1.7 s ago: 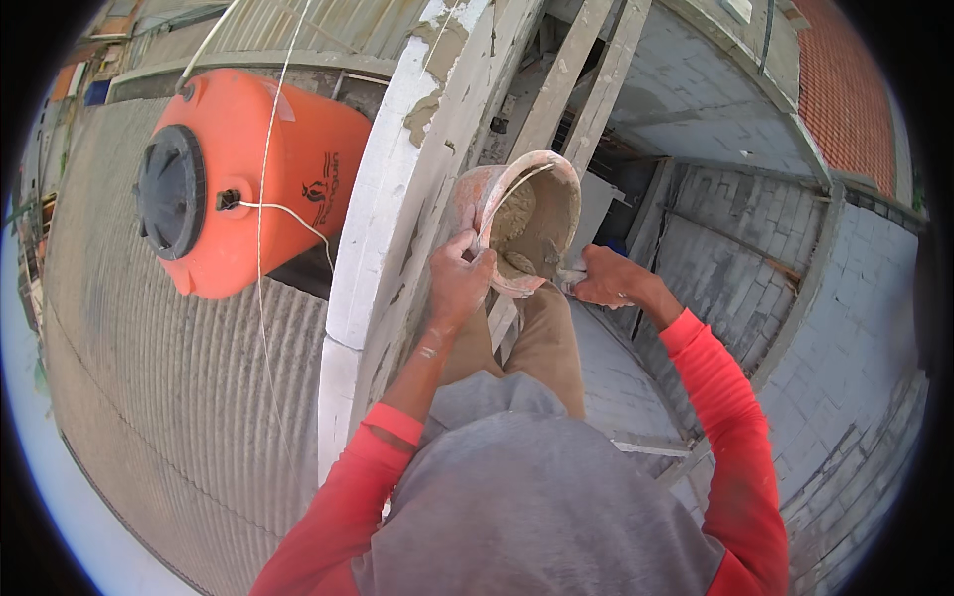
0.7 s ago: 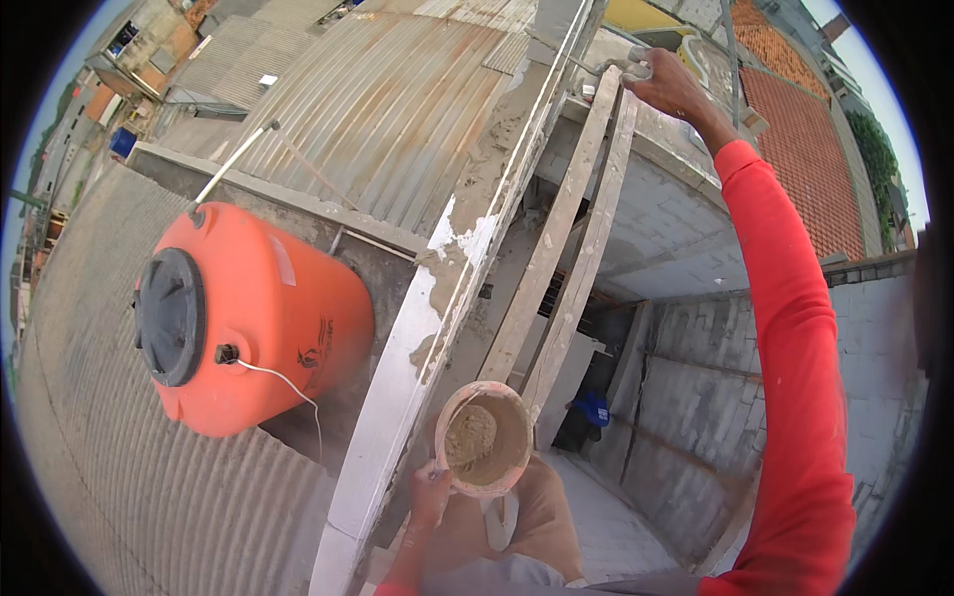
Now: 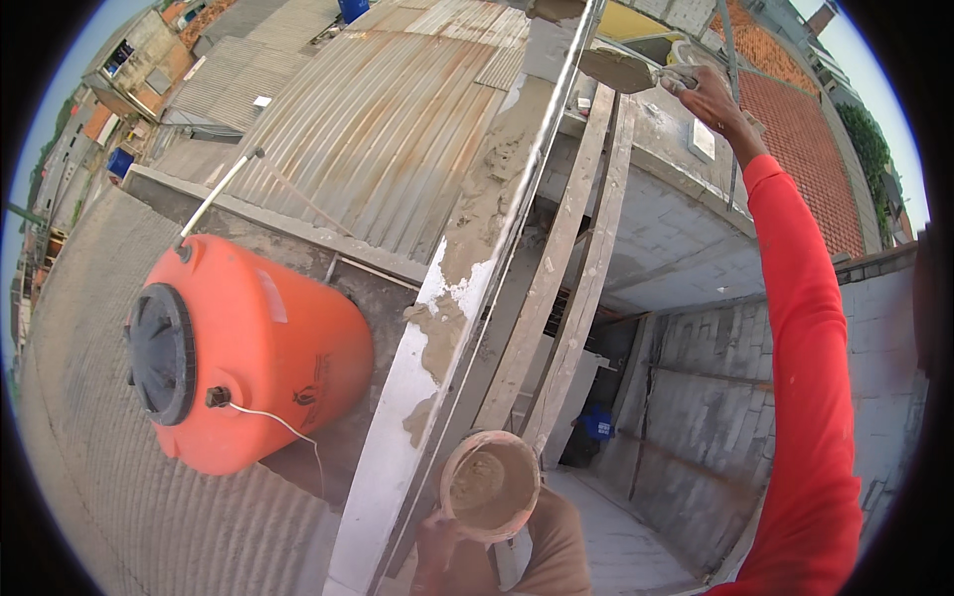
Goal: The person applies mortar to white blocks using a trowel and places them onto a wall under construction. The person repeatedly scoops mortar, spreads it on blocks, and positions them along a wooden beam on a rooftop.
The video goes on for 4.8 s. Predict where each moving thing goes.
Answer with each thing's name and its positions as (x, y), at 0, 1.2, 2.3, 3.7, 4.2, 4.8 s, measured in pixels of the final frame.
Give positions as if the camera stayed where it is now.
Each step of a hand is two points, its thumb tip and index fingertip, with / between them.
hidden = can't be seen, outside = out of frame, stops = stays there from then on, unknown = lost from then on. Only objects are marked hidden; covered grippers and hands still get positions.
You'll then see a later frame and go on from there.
small pink mortar bucket: (490, 486) (531, 427) (485, 471) (536, 436) (519, 454) (495, 501)
mortar trowel with wooden handle: (634, 72) (542, 459) (577, 72) (540, 469) (549, 341) (440, 402)
left hand: (455, 520)/(457, 520) (497, 462)/(497, 462) (450, 510)/(452, 512) (499, 469)/(499, 469) (478, 493)/(484, 491) (462, 532)/(465, 529)
right hand: (658, 70)/(664, 67) (574, 475)/(583, 463) (631, 74)/(637, 65) (568, 493)/(579, 483) (613, 365)/(625, 346) (490, 413)/(453, 391)

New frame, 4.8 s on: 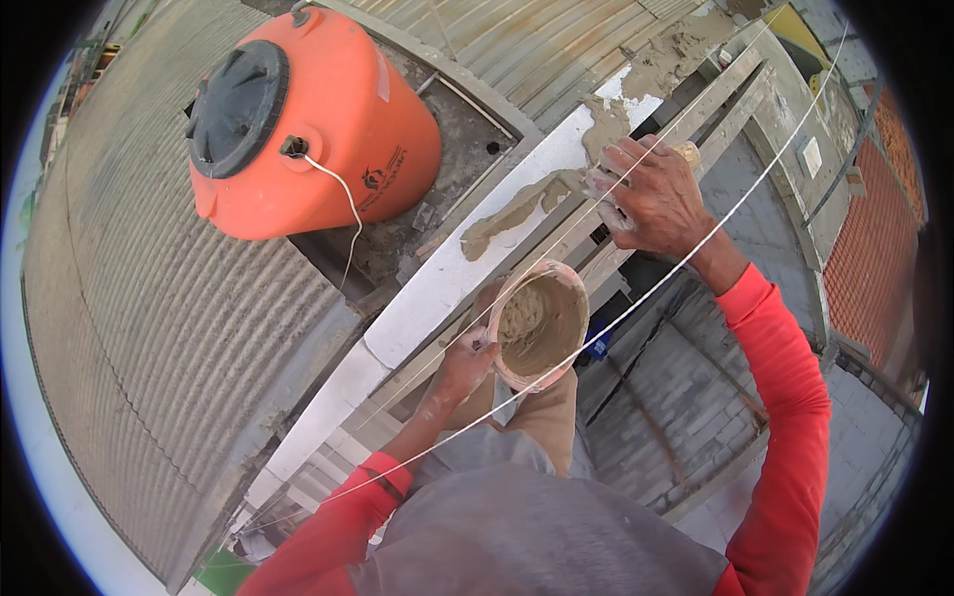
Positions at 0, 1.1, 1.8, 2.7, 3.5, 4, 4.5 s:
small pink mortar bucket: (540, 325) (550, 326) (542, 328) (550, 325) (535, 322) (563, 286) (570, 275)
mortar trowel with wooden handle: (578, 182) (654, 148) (727, 41) (573, 212) (586, 331) (562, 309) (561, 290)
left hand: (497, 344)/(499, 344) (501, 340)/(505, 341) (494, 346)/(499, 347) (505, 342)/(506, 341) (493, 328)/(496, 331) (541, 280)/(538, 282) (531, 291)/(525, 286)
right hand: (614, 212)/(597, 175) (694, 187)/(704, 182) (754, 74)/(758, 68) (614, 255)/(628, 254) (584, 380)/(597, 375) (550, 327)/(556, 328) (552, 310)/(557, 312)

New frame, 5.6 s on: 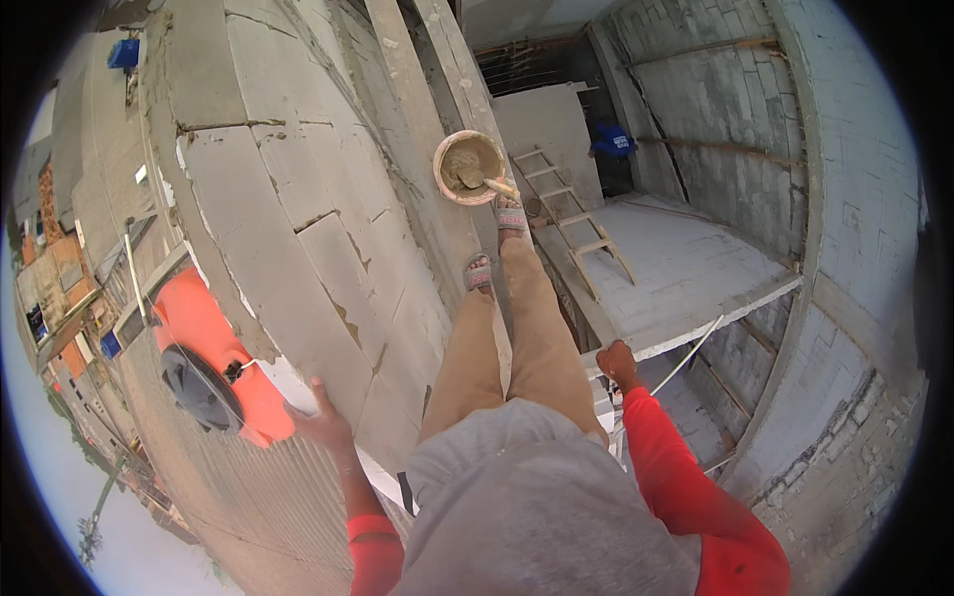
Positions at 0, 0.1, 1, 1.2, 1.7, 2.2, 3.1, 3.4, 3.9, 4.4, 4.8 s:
white concrete block: hidden hidden (583, 493) (583, 493) (583, 493) (583, 493) (589, 493) (592, 504) (588, 492) (605, 454) (610, 439)
left hand: (314, 380)/(292, 389) (310, 377)/(287, 389) (274, 353)/(264, 331) (264, 341)/(240, 328) (296, 293)/(272, 271) (522, 327)/(506, 297) (535, 379)/(517, 360) (518, 386)/(496, 368) (405, 407)/(395, 394) (367, 410)/(322, 411) (344, 390)/(293, 402)
right hand: (601, 354)/(610, 353) (591, 385)/(599, 384) (569, 458)/(572, 451) (558, 469)/(555, 466) (537, 478)/(530, 478) (528, 484)/(519, 486) (573, 488)/(575, 500) (566, 497)/(573, 509) (558, 491)/(572, 496) (577, 473)/(605, 466) (591, 470)/(621, 456)

